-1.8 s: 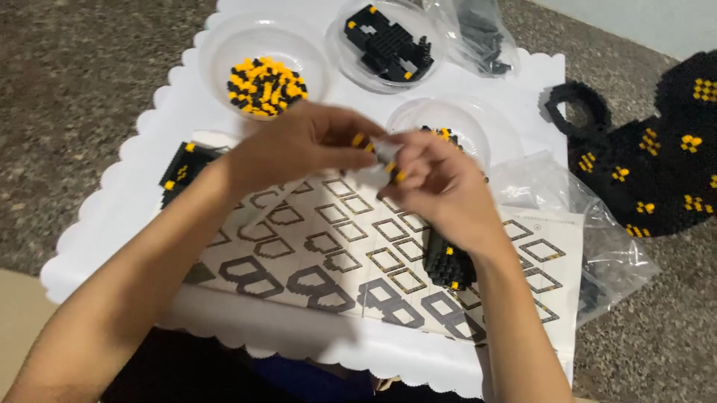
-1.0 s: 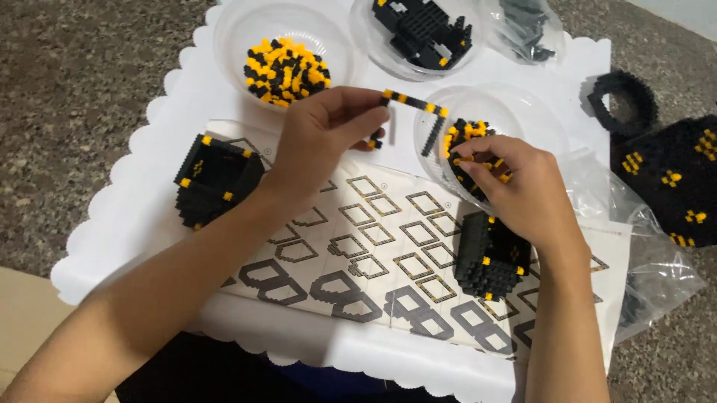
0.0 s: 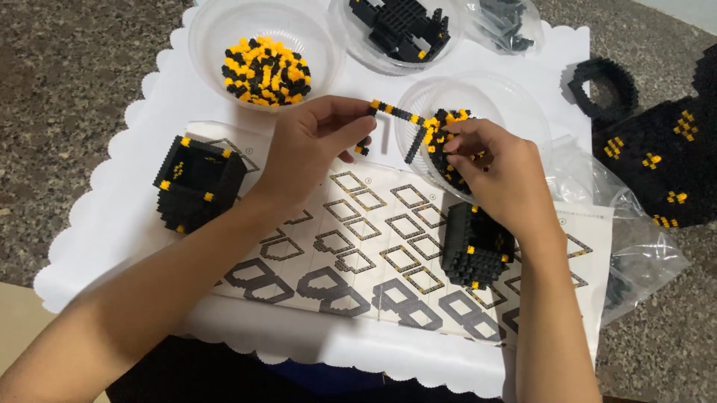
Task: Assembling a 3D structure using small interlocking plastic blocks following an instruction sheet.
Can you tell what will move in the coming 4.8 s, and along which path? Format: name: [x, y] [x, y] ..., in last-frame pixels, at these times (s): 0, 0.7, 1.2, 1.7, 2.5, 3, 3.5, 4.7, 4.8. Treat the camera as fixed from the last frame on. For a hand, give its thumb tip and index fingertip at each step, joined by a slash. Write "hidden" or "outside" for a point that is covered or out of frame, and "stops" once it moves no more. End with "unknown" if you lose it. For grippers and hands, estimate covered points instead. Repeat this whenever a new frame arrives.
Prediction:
black and yellow U-shaped block frame: [400, 113] [397, 109] [406, 99] [403, 111] [409, 107] [432, 91] [430, 90] [452, 104] [450, 104]
tiny yellow block: hidden hidden hidden [390, 164] hidden hidden hidden [389, 138] [388, 138]
left hand: [369, 123]/[374, 108] [370, 125]/[373, 106] [365, 120]/[372, 105] [371, 123]/[377, 101] [378, 135]/[378, 130] [363, 121]/[375, 110] [383, 142]/[388, 137] [378, 140]/[386, 126] [380, 145]/[388, 128]
right hand: [453, 159]/[447, 132] [456, 174]/[449, 149] [438, 160]/[434, 138] [409, 153]/[396, 156] [437, 133]/[410, 122] [457, 132]/[443, 115] [445, 136]/[437, 119] [421, 145]/[414, 136] [418, 145]/[412, 135]

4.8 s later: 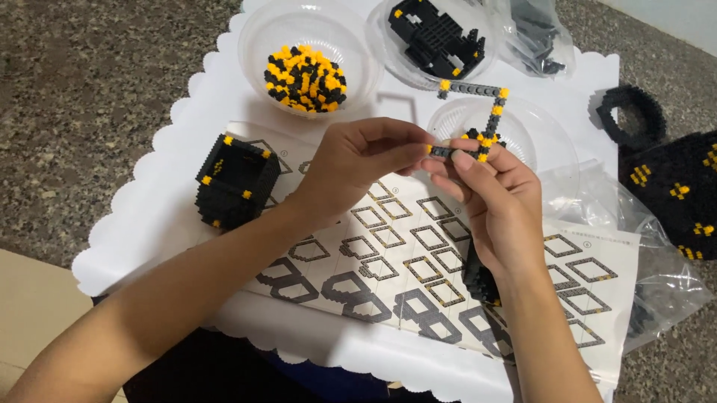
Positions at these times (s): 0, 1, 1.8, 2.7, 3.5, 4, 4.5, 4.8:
right hand: [458, 157]/[451, 148] [458, 160]/[448, 148] [456, 165]/[449, 148] [451, 171]/[451, 153] [452, 174]/[455, 160] [454, 169]/[458, 154] stops

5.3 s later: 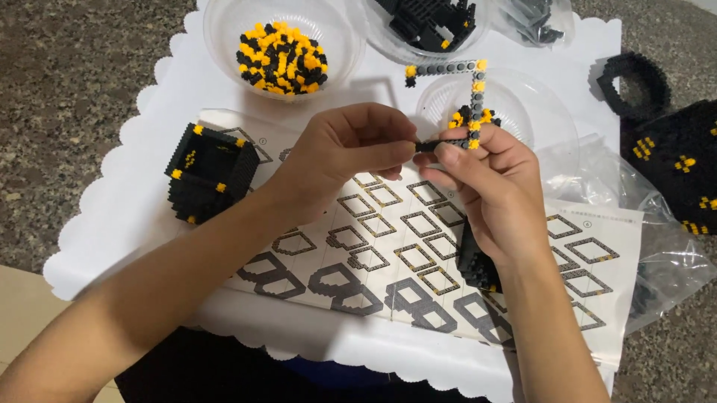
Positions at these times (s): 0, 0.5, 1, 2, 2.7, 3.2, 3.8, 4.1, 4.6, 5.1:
black and yellow U-shaped block frame: [477, 103] [464, 102] [405, 138] [407, 149] [388, 185] [383, 186] [388, 187] [387, 174] stops
tiny yellow block: hidden [415, 159] [412, 195] [413, 200] [392, 228] [390, 228] [391, 225] [392, 220] stops
left hand: [410, 154]/[413, 134] [387, 109]/[403, 91] [396, 126]/[402, 118] [399, 137]/[401, 129] [426, 174]/[431, 164] [409, 178]/[401, 171] [392, 178]/[389, 173] [374, 213]/[377, 213] [376, 216]/[380, 212] [385, 216]/[382, 223]
right hand: [443, 154]/[445, 141] [443, 153]/[438, 136] [471, 165]/[454, 128] [491, 146]/[485, 130] [424, 164]/[411, 175] [415, 193]/[389, 198] [406, 228]/[394, 207] [406, 215]/[398, 193] stops

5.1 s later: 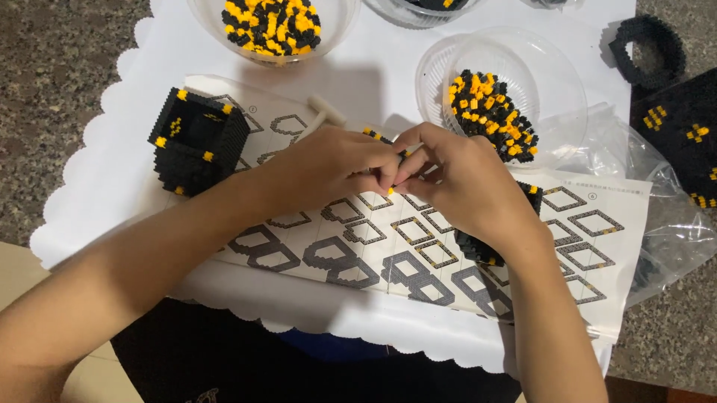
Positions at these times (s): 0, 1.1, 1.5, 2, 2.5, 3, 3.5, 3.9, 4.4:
small white plastic hammer: [318, 120] [318, 120] [318, 120] [318, 124] [375, 133] [402, 172] [334, 164] hidden hidden
left hand: [381, 185]/[377, 193] [368, 175]/[374, 188] [368, 179]/[377, 196] [317, 144]/[307, 122] [350, 189]/[363, 180] [365, 194]/[368, 189] [314, 182]/[326, 181] [327, 170]/[326, 175] [341, 135]/[340, 134]
right hand: [402, 188]/[393, 160] [401, 189]/[397, 159] [411, 202]/[396, 147] [405, 185]/[398, 150] [417, 180]/[398, 145] [419, 174]/[403, 140] [419, 178]/[398, 146] [418, 180]/[395, 146] [415, 185]/[395, 149]

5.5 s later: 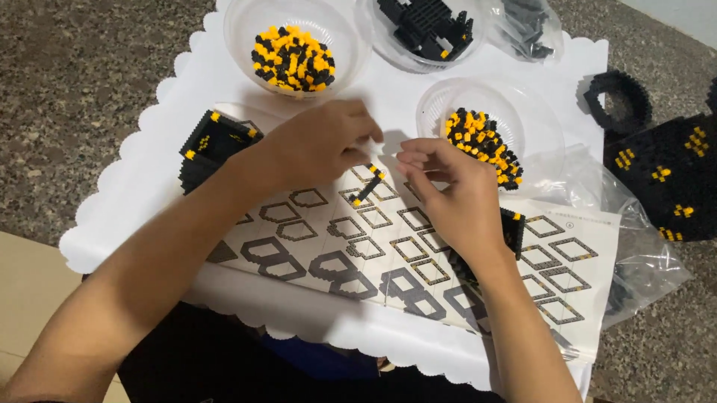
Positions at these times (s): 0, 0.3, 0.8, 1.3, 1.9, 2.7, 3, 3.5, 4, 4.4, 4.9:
black and yellow U-shaped block frame: [365, 163] [376, 150] [402, 125] [419, 101] [415, 100] [413, 104] [415, 105] [414, 102] [422, 99] [427, 105] [426, 97]
tiny yellow block: [357, 201] [380, 195] [414, 176] [437, 155] [433, 153] [432, 155] [431, 156] [431, 152] [441, 159] hidden hidden
tiny yellow block: hidden hidden hidden hidden hidden hidden hidden hidden [422, 160] [402, 164] [408, 153]
left hand: [369, 156]/[374, 145] [373, 149]/[377, 146] [393, 120]/[405, 111] [395, 116]/[400, 101] [391, 112]/[391, 97] [393, 115]/[393, 101] [395, 116]/[394, 102] [392, 114]/[393, 98] [391, 113]/[400, 96] [399, 125]/[410, 94] [415, 149]/[410, 141]
right hand: [405, 169]/[400, 150] [405, 163]/[406, 144] [421, 155]/[424, 138] [475, 124]/[482, 112] [485, 156]/[482, 140] [484, 158]/[477, 137] [479, 159]/[473, 138] [475, 140]/[477, 131] [432, 178]/[416, 157] [421, 164]/[397, 162] [429, 155]/[406, 159]

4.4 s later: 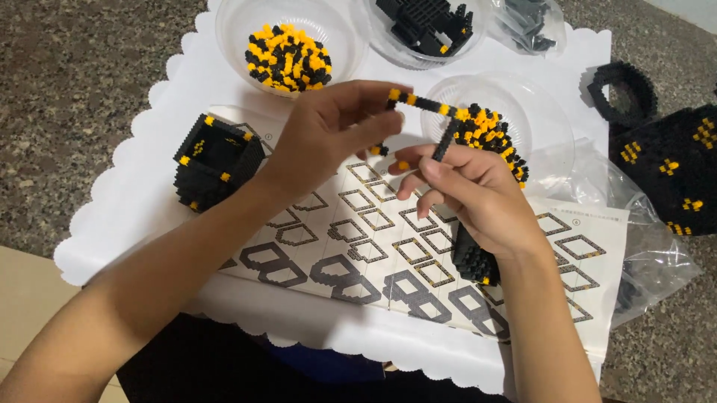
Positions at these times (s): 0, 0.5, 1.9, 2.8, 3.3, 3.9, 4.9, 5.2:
black and yellow U-shaped block frame: [427, 104] [426, 95] [424, 101] [410, 101] [407, 104] [429, 82] [419, 89] [421, 87]
left hand: [398, 125]/[409, 93] [416, 150]/[410, 142] [407, 138]/[414, 134] [404, 136]/[408, 127] [404, 130]/[407, 122] [417, 140]/[412, 132] [412, 141]/[410, 139] [414, 142]/[410, 139]
right hand: [423, 166]/[398, 164] [430, 156]/[406, 160] [454, 139]/[431, 113] [427, 153]/[432, 130] [413, 162]/[415, 141] [432, 144]/[428, 141] [430, 151]/[431, 135] [431, 151]/[433, 134]

